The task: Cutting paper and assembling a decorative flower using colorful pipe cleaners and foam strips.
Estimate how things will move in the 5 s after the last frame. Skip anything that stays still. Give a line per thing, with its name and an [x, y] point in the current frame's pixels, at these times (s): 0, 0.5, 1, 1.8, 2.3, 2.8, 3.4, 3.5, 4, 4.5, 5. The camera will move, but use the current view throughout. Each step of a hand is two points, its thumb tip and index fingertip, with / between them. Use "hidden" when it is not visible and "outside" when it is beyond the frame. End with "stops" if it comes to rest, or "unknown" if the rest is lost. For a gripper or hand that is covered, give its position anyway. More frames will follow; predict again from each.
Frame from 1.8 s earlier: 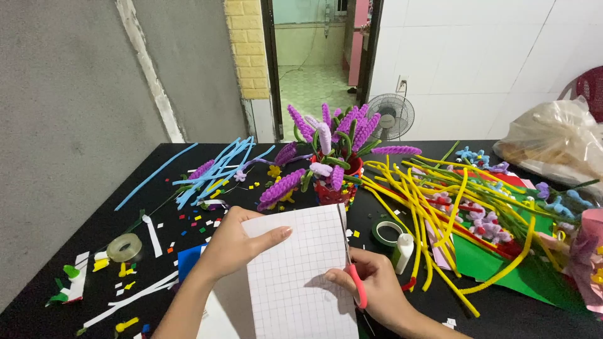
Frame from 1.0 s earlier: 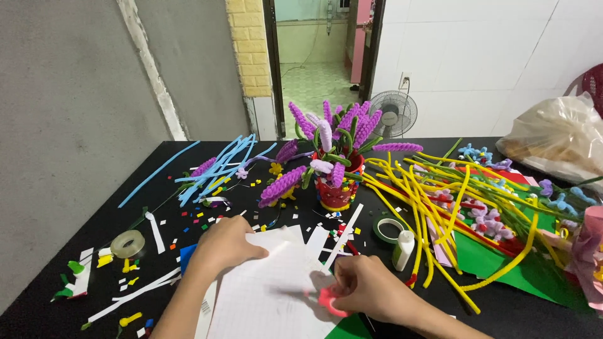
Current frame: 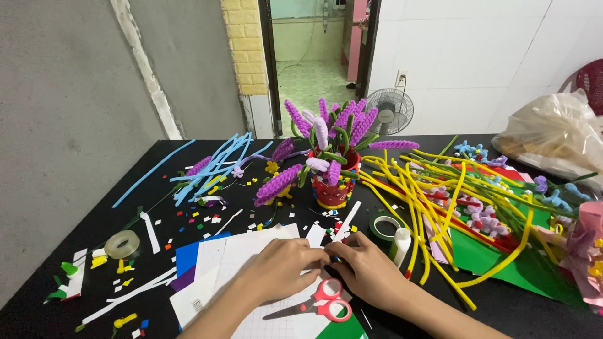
pink paper strip with white back: [343, 231] [332, 247] [325, 226] [348, 287] [327, 252] [338, 255] [332, 248] [331, 248] [332, 244] [329, 257] [327, 254]
left hand: [318, 270]/[327, 262] [317, 240]/[320, 240] [300, 223]/[297, 215] [335, 273]/[340, 271] [317, 251]/[322, 247] [325, 245]/[329, 241] [318, 243]/[332, 231] [318, 243]/[332, 232] [315, 239]/[327, 231] [326, 249]/[331, 254] [318, 243]/[322, 252]
right hand: [332, 263]/[326, 255] [334, 255]/[333, 238] [342, 244]/[336, 237] [325, 270]/[332, 269] [322, 270]/[322, 247] [334, 244]/[325, 251] [327, 258]/[332, 237] [325, 261]/[335, 232] [333, 248]/[324, 241] [329, 254]/[319, 248] [325, 257]/[315, 246]

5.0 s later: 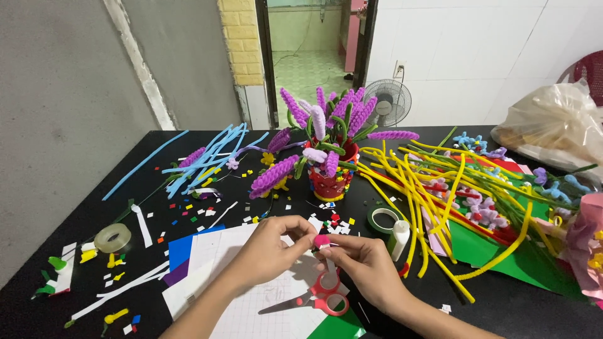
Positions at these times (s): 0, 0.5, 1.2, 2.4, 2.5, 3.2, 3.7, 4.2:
pink paper strip with white back: [324, 247] [328, 247] [331, 239] [330, 238] [329, 238] [328, 239] [328, 251] [348, 278]
left hand: [315, 235]/[319, 245] [323, 237]/[324, 247] [322, 237]/[325, 244] [318, 238]/[320, 246] [318, 238]/[319, 247] [325, 234]/[325, 225] [325, 237]/[328, 236] [325, 244]/[326, 253]
right hand: [323, 249]/[312, 238] [323, 246]/[320, 250] [328, 240]/[323, 245] [329, 239]/[330, 242] [330, 237]/[330, 242] [328, 241]/[323, 249] [327, 245]/[318, 250] [323, 249]/[317, 247]

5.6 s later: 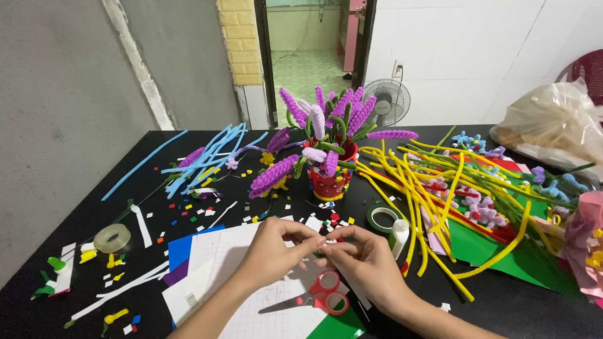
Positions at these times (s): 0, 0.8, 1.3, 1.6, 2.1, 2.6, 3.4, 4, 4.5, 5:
red-handled scissors: [309, 299] [309, 299] [309, 299] [309, 299] [310, 298] [313, 281] [320, 244] [321, 243] [309, 265] [324, 273]
pink paper strip with white back: [347, 277] [345, 285] [339, 272] [343, 284] [321, 268] [292, 257] [294, 255] [295, 256] [312, 256] [335, 276]
left hand: [325, 239]/[328, 246] [325, 242]/[321, 252] [331, 252]/[336, 244] [329, 245]/[326, 248] [313, 230]/[314, 219] [296, 219]/[300, 208] [290, 210]/[291, 198] [294, 211]/[292, 201] [303, 220]/[306, 205] [324, 236]/[323, 229]
right hand: [327, 247]/[322, 240] [323, 249]/[319, 245] [328, 251]/[329, 247] [326, 249]/[325, 254] [343, 293]/[338, 296] [330, 275]/[319, 264] [316, 257]/[309, 263] [320, 256]/[307, 250] [328, 266]/[322, 268] [317, 253]/[311, 274]

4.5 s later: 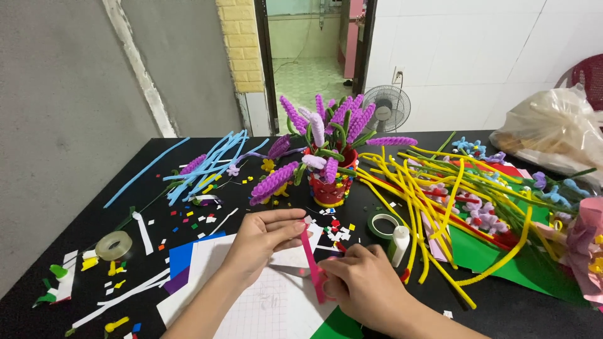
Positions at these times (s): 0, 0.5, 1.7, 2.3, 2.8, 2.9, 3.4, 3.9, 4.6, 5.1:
red-handled scissors: [309, 273] [323, 280] stops
pink paper strip with white back: [312, 264] [335, 284] [314, 290] [302, 286] [299, 285] [300, 281] [328, 245] [328, 249] [302, 246] [305, 249]
left hand: [303, 227]/[306, 212] [324, 243]/[323, 236] [326, 247]/[326, 233] [321, 249]/[330, 229] [328, 256]/[331, 226] [326, 258]/[331, 238] [326, 245]/[330, 245] [330, 250]/[329, 253] [323, 246]/[325, 245] [320, 249]/[326, 249]
right hand: [329, 274]/[322, 275] [317, 261]/[311, 282] [337, 240]/[324, 245] [328, 253]/[325, 248] [331, 249]/[326, 247] [331, 247]/[328, 245] [334, 244]/[327, 240] [330, 250]/[327, 250] [330, 247]/[320, 243] [330, 248]/[322, 244]

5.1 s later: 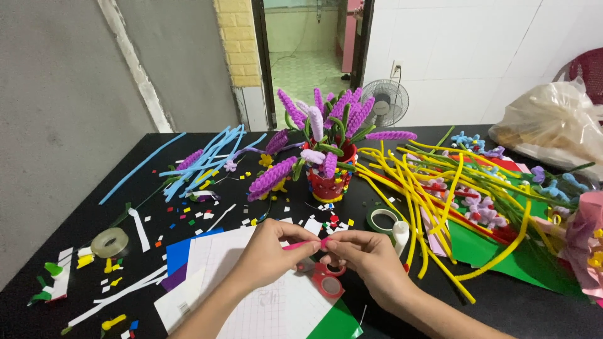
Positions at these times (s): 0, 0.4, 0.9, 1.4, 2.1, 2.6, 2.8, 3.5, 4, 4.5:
pink paper strip with white back: [303, 245] [303, 245] [300, 245] [298, 258] [298, 245] stops
left hand: [319, 245]/[325, 245] [319, 245]/[324, 247] [324, 249]/[323, 252] [327, 276]/[330, 269] [322, 248]/[323, 247] [319, 245]/[323, 247] [320, 246]/[321, 249] [321, 259]/[321, 263] [322, 255]/[321, 258] [321, 246]/[322, 253]
right hand: [329, 244]/[321, 240] [329, 245]/[322, 244] [327, 250]/[321, 249] [325, 278]/[322, 280] [325, 251]/[319, 244] [324, 252]/[318, 243] [324, 252]/[318, 245] [326, 260]/[319, 254] [327, 250]/[313, 251] [326, 246]/[319, 244]

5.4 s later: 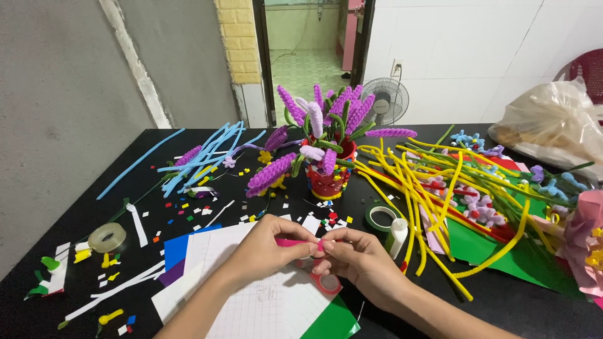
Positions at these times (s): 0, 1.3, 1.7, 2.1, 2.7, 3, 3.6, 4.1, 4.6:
pink paper strip with white back: [296, 243] [317, 253] [293, 241] [293, 243] [291, 242] [294, 248] [298, 256] [297, 245] [300, 242]
left hand: [320, 248]/[320, 252] [322, 259]/[320, 259] [314, 248]/[316, 252] [313, 245]/[317, 252] [316, 248]/[318, 254] [314, 258]/[320, 261] [319, 274]/[323, 268] [317, 250]/[317, 254] [315, 248]/[316, 254]
right hand: [327, 243]/[320, 244] [323, 250]/[316, 260] [319, 253]/[313, 250] [320, 251]/[312, 248] [320, 251]/[314, 252] [320, 261]/[313, 260] [321, 275]/[309, 264] [323, 249]/[313, 248] [324, 247]/[317, 247]

